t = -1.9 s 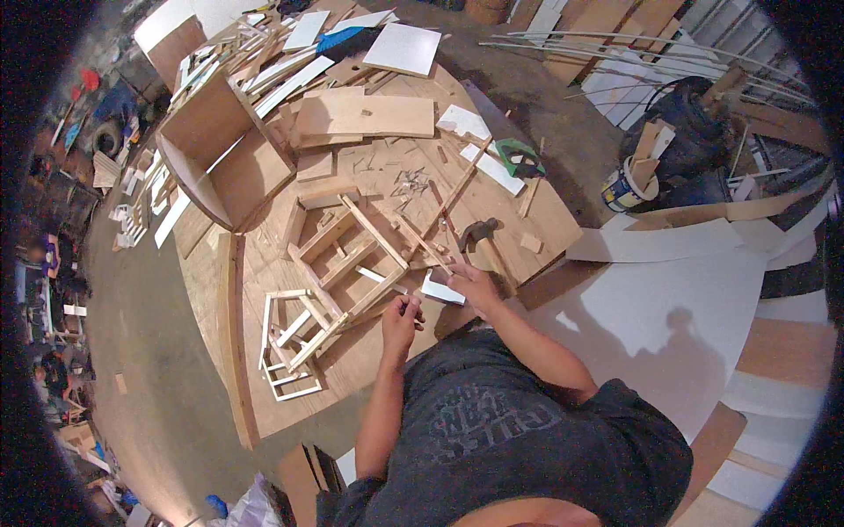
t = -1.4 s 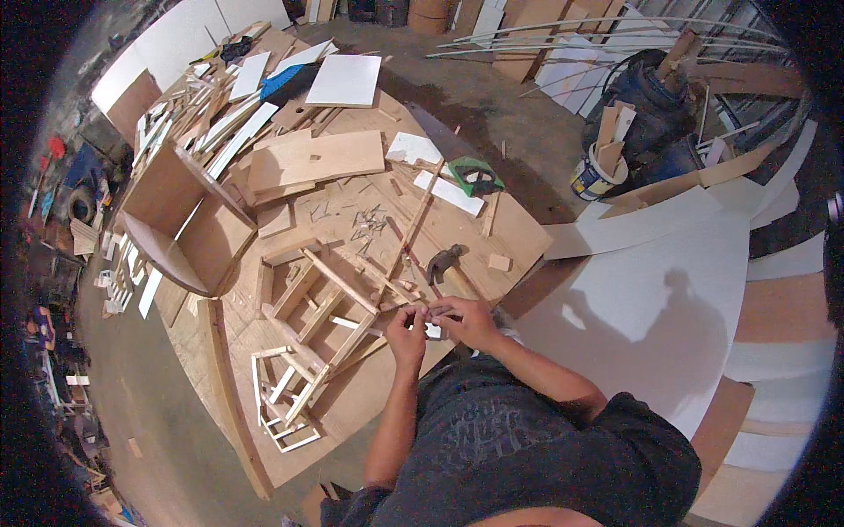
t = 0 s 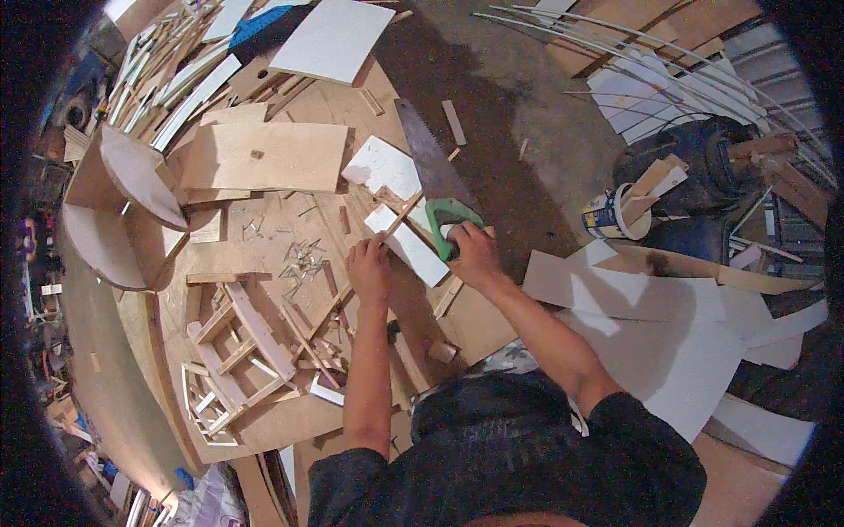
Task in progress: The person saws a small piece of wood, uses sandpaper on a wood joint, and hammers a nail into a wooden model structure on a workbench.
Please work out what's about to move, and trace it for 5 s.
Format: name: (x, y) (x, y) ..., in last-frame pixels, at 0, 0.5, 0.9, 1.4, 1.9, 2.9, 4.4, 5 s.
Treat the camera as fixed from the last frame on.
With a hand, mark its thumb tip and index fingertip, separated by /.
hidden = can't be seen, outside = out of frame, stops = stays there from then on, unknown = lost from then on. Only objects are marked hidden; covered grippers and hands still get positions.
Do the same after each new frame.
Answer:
hand saw with green handle: (439, 184) (537, 188) (558, 164) (557, 154) (522, 146) (519, 152) (492, 164) (491, 160)
long thin wood strip: (365, 260) (395, 242) (398, 217) (408, 206) (413, 207) (414, 228) stops
left hand: (384, 249)/(380, 234) (403, 247)/(407, 226) (408, 215)/(415, 196) (435, 188)/(437, 176) (446, 183)/(446, 172) (450, 207)/(449, 196) (453, 204)/(449, 197) (454, 212)/(454, 200)
right hand: (453, 258)/(450, 232) (540, 247)/(544, 239) (560, 234)/(566, 226) (567, 220)/(569, 215) (534, 203)/(537, 206) (537, 215)/(537, 217) (507, 211)/(506, 218) (503, 188)/(504, 199)

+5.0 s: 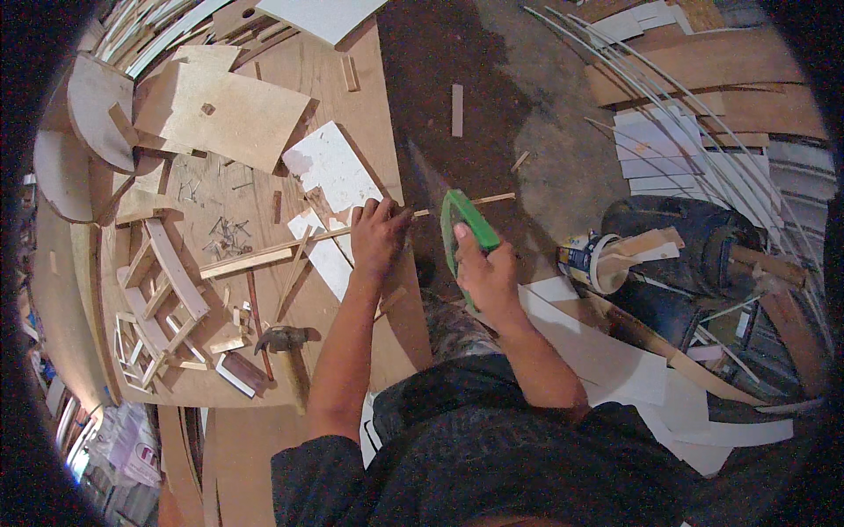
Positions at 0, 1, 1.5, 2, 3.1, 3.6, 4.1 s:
hand saw with green handle: (447, 200) (463, 230) (448, 191) (457, 231) (452, 208) (450, 229) (469, 220)
right hand: (457, 230)/(456, 241) (479, 278)/(477, 289) (455, 235)/(455, 246) (464, 289)/(465, 296) (457, 261)/(457, 262) (460, 292)/(461, 296) (478, 283)/(479, 288)

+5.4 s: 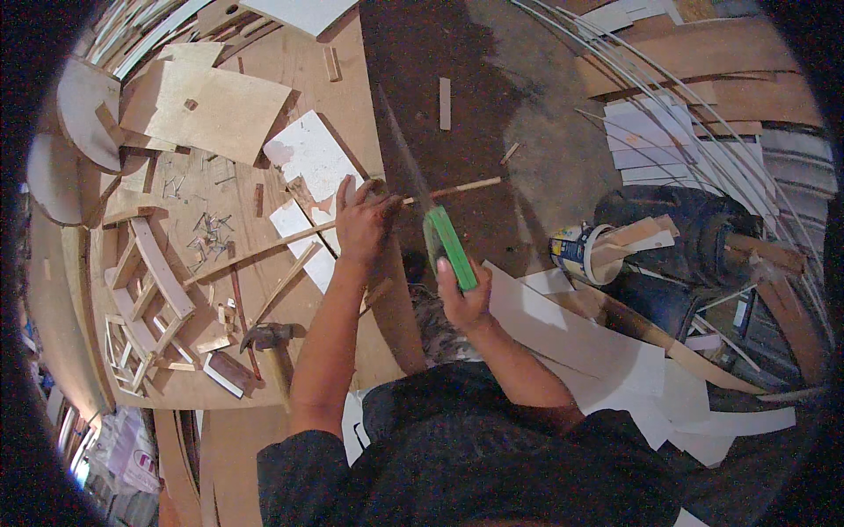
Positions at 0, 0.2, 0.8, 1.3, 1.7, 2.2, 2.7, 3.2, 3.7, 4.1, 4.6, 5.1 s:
hand saw with green handle: (427, 204) (431, 211) (429, 189) (430, 205) (436, 202) (426, 187) (430, 191) (436, 200) (440, 203) (432, 185) (441, 209) (439, 205)
right hand: (441, 262)/(439, 269) (444, 268)/(443, 278) (439, 239)/(439, 251) (439, 263)/(439, 277) (442, 252)/(444, 268) (432, 221)/(438, 242) (437, 219)/(448, 245) (446, 227)/(454, 258) (450, 234)/(456, 261) (435, 219)/(441, 237) (452, 255)/(453, 268) (448, 238)/(456, 263)

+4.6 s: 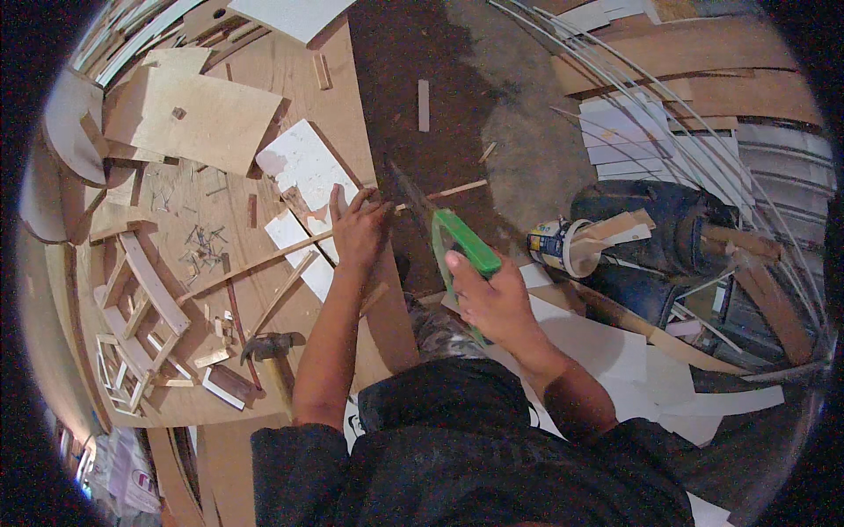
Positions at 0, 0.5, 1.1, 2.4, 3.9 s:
hand saw with green handle: (438, 217) (434, 213) (430, 212) (509, 224) (296, 236)
long thin wood strip: (330, 233) (329, 233) (331, 233) (322, 216) (222, 367)
left hand: (386, 217)/(391, 209) (384, 215)/(388, 207) (389, 219)/(392, 207) (360, 220)/(357, 207) (221, 403)/(211, 391)
right hand: (451, 260)/(450, 272) (444, 244)/(451, 267) (436, 246)/(442, 264) (510, 324)/(516, 315) (307, 318)/(304, 300)

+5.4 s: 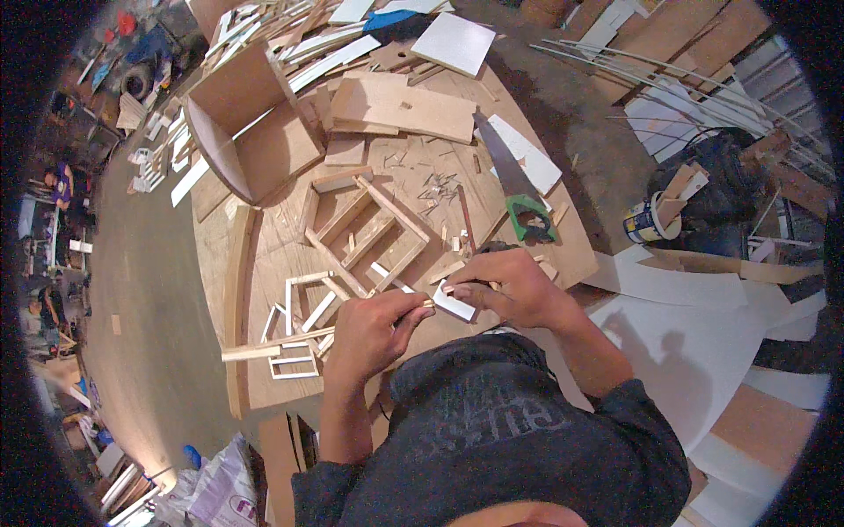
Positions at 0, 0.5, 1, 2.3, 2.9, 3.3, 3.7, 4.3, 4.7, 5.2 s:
long thin wood strip: (330, 337) (408, 275) (415, 271) stops
short thin wood stick: (488, 278) (512, 216) (506, 214) (382, 351) (352, 331) (344, 312) (354, 316) (352, 321) (360, 315) (352, 317)
sandpaper-wrapped wood block: (456, 303) (456, 303) (456, 303) (417, 327) (357, 316) (372, 322) (365, 301) (366, 306) (360, 296) (359, 287)
left hand: (428, 312)/(424, 299) (485, 215)/(491, 195) (476, 216)/(477, 195) (379, 359)/(378, 346) (360, 352)/(359, 335) (347, 330)/(345, 313) (364, 337)/(363, 320) (357, 329)/(355, 313) (364, 332)/(359, 318) (365, 334)/(350, 312)
right hand: (458, 296)/(452, 283) (516, 229)/(510, 213) (509, 223)/(509, 213) (421, 336)/(419, 287) (363, 327)/(361, 284) (368, 315)/(364, 278) (370, 301)/(367, 264) (372, 314)/(374, 281) (359, 300)/(365, 267) (358, 292)/(365, 264)

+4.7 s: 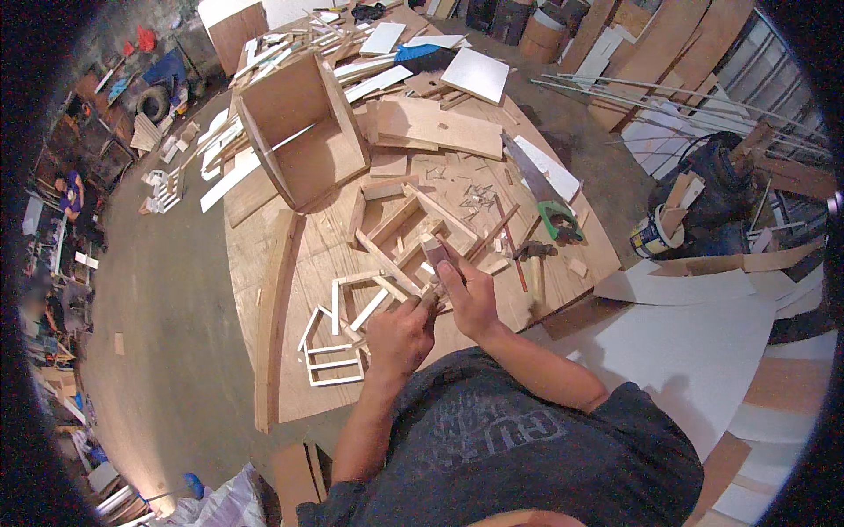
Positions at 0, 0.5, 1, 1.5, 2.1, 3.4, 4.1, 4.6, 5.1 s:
short thin wood stick: (429, 294) (422, 294) (402, 288) (399, 306) (386, 308) (417, 302) (417, 302) (422, 303) (436, 298)
sandpaper-wrapped wood block: (440, 263) (434, 261) (450, 255) (448, 281) (454, 284) (440, 281) (439, 278) (442, 284) (477, 275)
left hand: (433, 310)/(428, 297) (436, 309)/(419, 290) (404, 294)/(404, 274) (392, 295)/(387, 284) (356, 303)/(347, 292) (421, 317)/(423, 303) (422, 309)/(420, 293) (420, 310)/(419, 295) (430, 311)/(428, 300)
right hand: (439, 267)/(438, 243) (434, 264)/(434, 244) (450, 247)/(443, 225) (458, 277)/(438, 266) (439, 312)/(442, 274) (438, 299)/(439, 266) (437, 293)/(437, 254) (439, 298)/(438, 264) (473, 277)/(466, 257)

